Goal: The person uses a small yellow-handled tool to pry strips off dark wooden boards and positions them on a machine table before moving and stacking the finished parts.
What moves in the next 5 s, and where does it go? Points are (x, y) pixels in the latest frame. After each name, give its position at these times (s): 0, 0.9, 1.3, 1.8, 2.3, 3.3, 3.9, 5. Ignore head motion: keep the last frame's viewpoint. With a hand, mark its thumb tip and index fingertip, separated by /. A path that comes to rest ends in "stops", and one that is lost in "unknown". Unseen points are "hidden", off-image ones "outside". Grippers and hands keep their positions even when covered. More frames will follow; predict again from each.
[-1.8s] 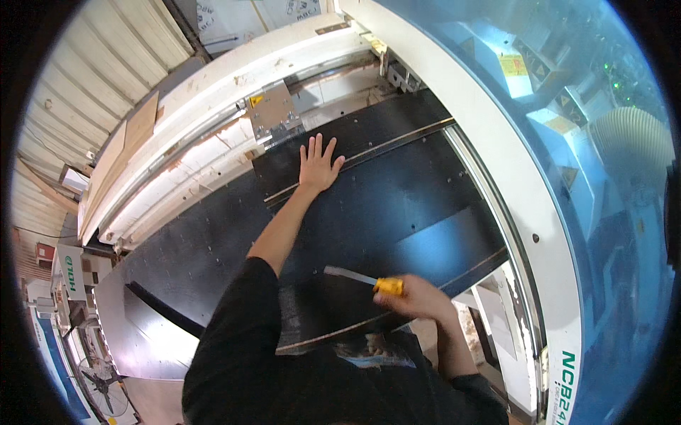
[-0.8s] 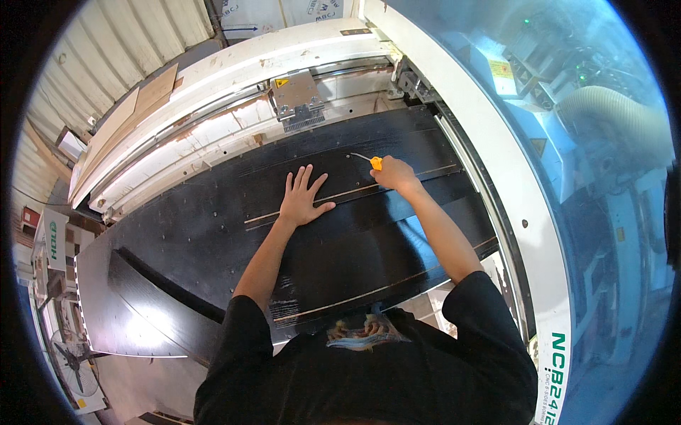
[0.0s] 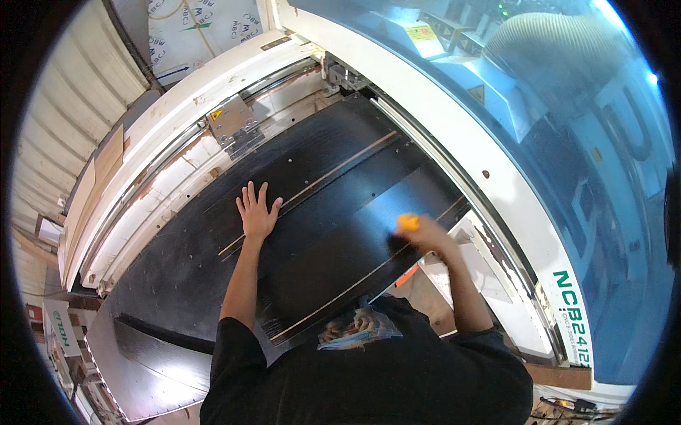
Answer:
yellow-handled air blow gun: (409, 222) (487, 254) stops
dark grooved wooden board: (298, 178) (279, 199) (273, 199) (271, 215) (252, 277) (184, 349) (178, 352) (166, 366)
dark grooved wooden board: (356, 258) (356, 258) (356, 258) (356, 258) (356, 258) (356, 258) (356, 258) (332, 216)
left hand: (279, 201)/(263, 184) (234, 246)/(220, 230) (219, 271)/(196, 264) (219, 276)/(201, 276) (188, 350)/(183, 357) (204, 369)/(197, 385) (193, 377)/(191, 388) (213, 295)/(191, 286)
right hand: (396, 231)/(407, 233) (482, 252)/(491, 250) (384, 174)/(388, 162) (352, 146)/(364, 130) (337, 183)/(338, 182) (278, 308)/(277, 311) (295, 287)/(292, 290) (340, 243)/(328, 224)

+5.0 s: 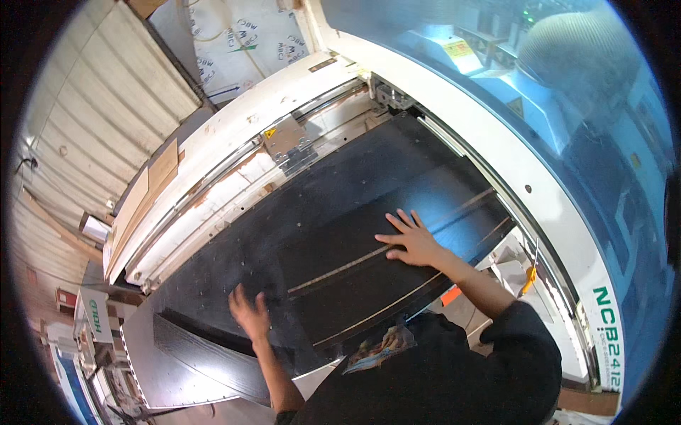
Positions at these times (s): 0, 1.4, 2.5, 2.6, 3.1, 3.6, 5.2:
yellow-handled air blow gun: (531, 275) (531, 275) hidden hidden hidden hidden (506, 265)
dark grooved wooden board: (383, 231) (359, 148) (354, 152) (352, 153) (352, 154) (356, 148) (413, 127)
left hand: (261, 298)/(240, 287) (323, 196)/(309, 182) (323, 200)/(295, 188) (322, 200)/(295, 188) (322, 199)/(292, 194) (319, 201)/(291, 194) (406, 255)/(390, 233)
right hand: (390, 257)/(379, 238) (379, 163)/(405, 138) (386, 161)/(407, 134) (385, 160)/(406, 134) (384, 161)/(405, 133) (380, 162)/(402, 135) (500, 269)/(505, 263)

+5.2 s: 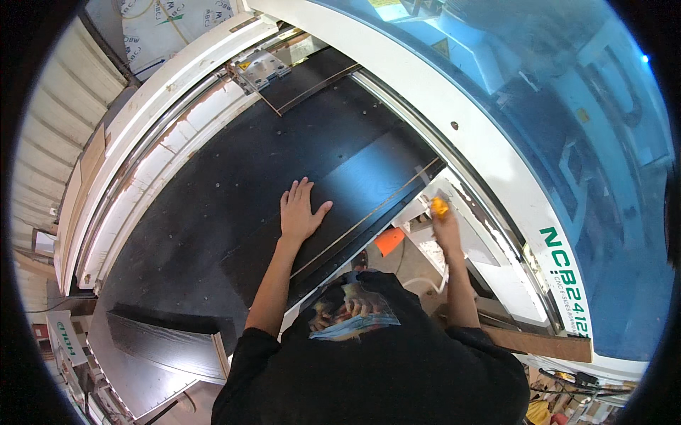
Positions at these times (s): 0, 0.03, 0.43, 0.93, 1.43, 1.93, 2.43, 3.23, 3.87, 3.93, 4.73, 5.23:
yellow-handled air blow gun: (438, 206) (432, 210) (403, 253) (446, 228) (385, 277) (421, 217) (432, 225) (413, 293) (423, 289) (424, 289) (419, 291) (397, 269)
left hand: (328, 204)/(309, 184) (329, 204)/(310, 184) (321, 199)/(309, 184) (320, 198)/(311, 183) (320, 194)/(313, 181) (318, 192)/(313, 181) stops
right hand: (433, 212)/(438, 205) (425, 215)/(432, 208) (395, 266)/(401, 266) (436, 235)/(438, 231) (384, 291)/(384, 286) (413, 222)/(417, 223) (424, 227)/(424, 232) (403, 288)/(406, 291) (411, 287)/(413, 288) (411, 287)/(413, 288) (410, 289)/(414, 292) (386, 270)/(391, 271)

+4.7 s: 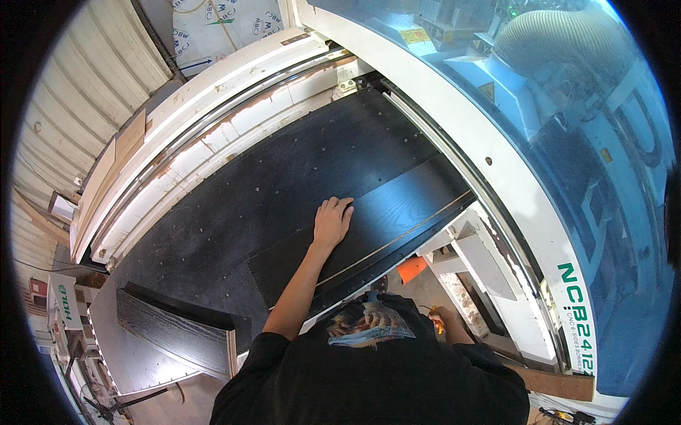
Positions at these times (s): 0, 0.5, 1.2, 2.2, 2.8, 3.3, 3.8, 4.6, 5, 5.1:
yellow-handled air blow gun: (436, 320) (418, 295) (388, 279) (385, 279) (420, 280) (435, 319) hidden hidden hidden hidden
right hand: (427, 317)/(430, 321) (407, 296)/(411, 297) (391, 285)/(396, 285) (388, 285)/(392, 285) (410, 281)/(414, 282) (426, 319)/(427, 318) (415, 321)/(417, 325) (419, 312)/(421, 315) stops

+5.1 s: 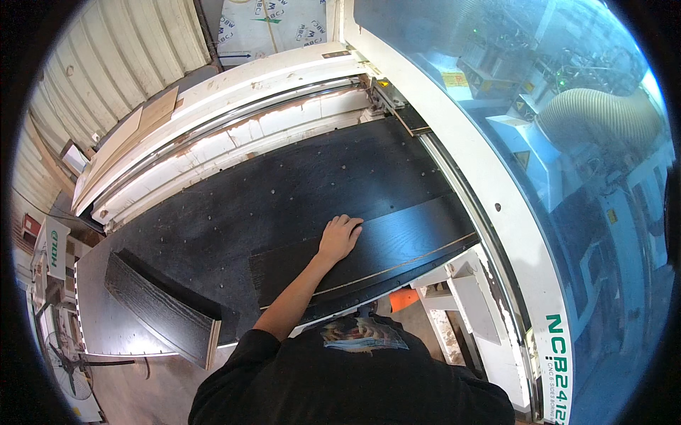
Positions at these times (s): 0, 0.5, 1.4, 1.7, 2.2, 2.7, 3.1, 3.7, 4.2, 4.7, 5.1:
yellow-handled air blow gun: hidden hidden hidden hidden hidden (463, 323) (405, 251) (393, 226) (403, 247) (380, 244) (453, 205)
dark grooved wooden board: (415, 121) (415, 121) (415, 121) (415, 121) (415, 121) (415, 121) (415, 121) (415, 121) (333, 116) (336, 123) (332, 153)
left hand: (360, 230)/(361, 221) (360, 229)/(360, 221) (360, 229)/(361, 220) (360, 229)/(361, 221) (360, 229)/(361, 220) (359, 231)/(361, 223) (361, 231)/(362, 223) (360, 223)/(360, 213) (347, 140)/(334, 125) (335, 177)/(325, 159) (322, 197)/(313, 178)
right hand: (404, 341)/(406, 344) (403, 342)/(405, 345) (403, 343)/(405, 346) (402, 343)/(405, 346) (413, 337)/(414, 343) (457, 315)/(455, 317) (393, 252)/(398, 253) (384, 228)/(394, 232) (391, 251)/(394, 261) (371, 248)/(382, 248) (446, 207)/(458, 215)

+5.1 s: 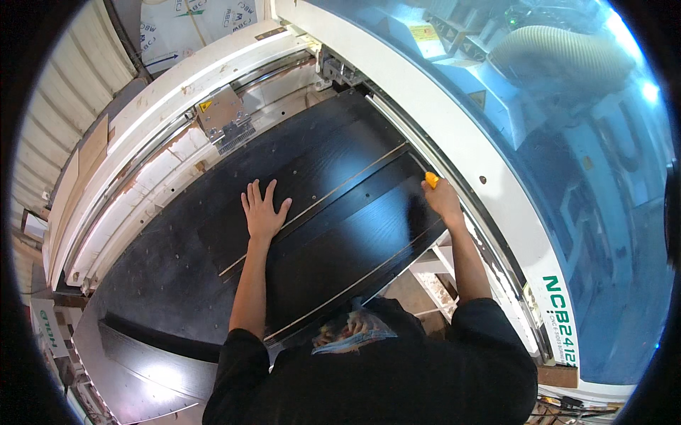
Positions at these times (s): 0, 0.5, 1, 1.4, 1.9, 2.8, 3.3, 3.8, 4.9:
yellow-handled air blow gun: (431, 180) (345, 263) (396, 234) (439, 226) (481, 261) (483, 265) hidden hidden hidden
dark grooved wooden board: (306, 191) (300, 184) (300, 181) (301, 178) (300, 179) (297, 195) (286, 199) (274, 262) (166, 369)
left hand: (288, 200)/(273, 181) (278, 190)/(266, 171) unknown
right hand: (423, 183)/(435, 188) (337, 276)/(352, 267) (383, 243)/(391, 244) (427, 227)/(433, 232) (474, 256)/(482, 256) (382, 179)/(385, 169) (377, 154)/(385, 141) (380, 173)/(385, 178) (285, 336)/(284, 336)

